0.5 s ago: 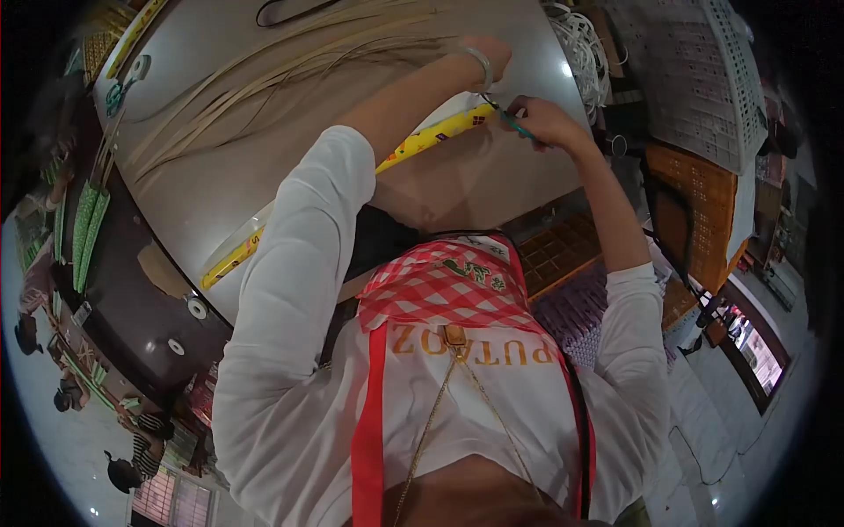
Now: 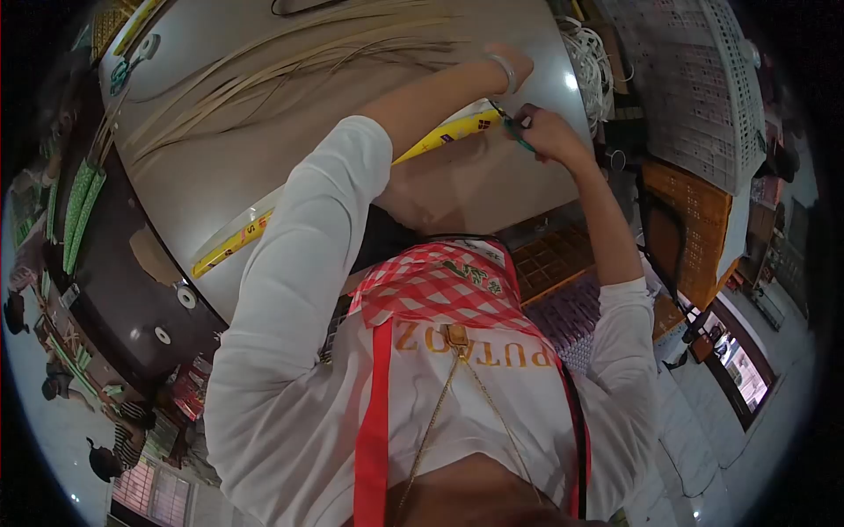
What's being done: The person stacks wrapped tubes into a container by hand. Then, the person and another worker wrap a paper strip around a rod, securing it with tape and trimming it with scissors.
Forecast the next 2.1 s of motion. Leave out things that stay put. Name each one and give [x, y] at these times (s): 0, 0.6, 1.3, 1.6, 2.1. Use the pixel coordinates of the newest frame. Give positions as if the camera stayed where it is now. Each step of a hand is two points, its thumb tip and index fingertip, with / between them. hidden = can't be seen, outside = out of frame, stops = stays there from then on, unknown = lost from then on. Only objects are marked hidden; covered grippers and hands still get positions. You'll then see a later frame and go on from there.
teal-handled scissors: [512, 125] [515, 130] [511, 126] [511, 124] [542, 122]
left hand: [509, 86]/[509, 76] [511, 91]/[510, 78] [501, 77]/[497, 61] [480, 97]/[483, 88] [474, 107]/[482, 101]
right hand: [504, 132]/[521, 128] [507, 133]/[519, 129] [513, 138]/[522, 127] [514, 135]/[523, 122] [538, 137]/[553, 124]

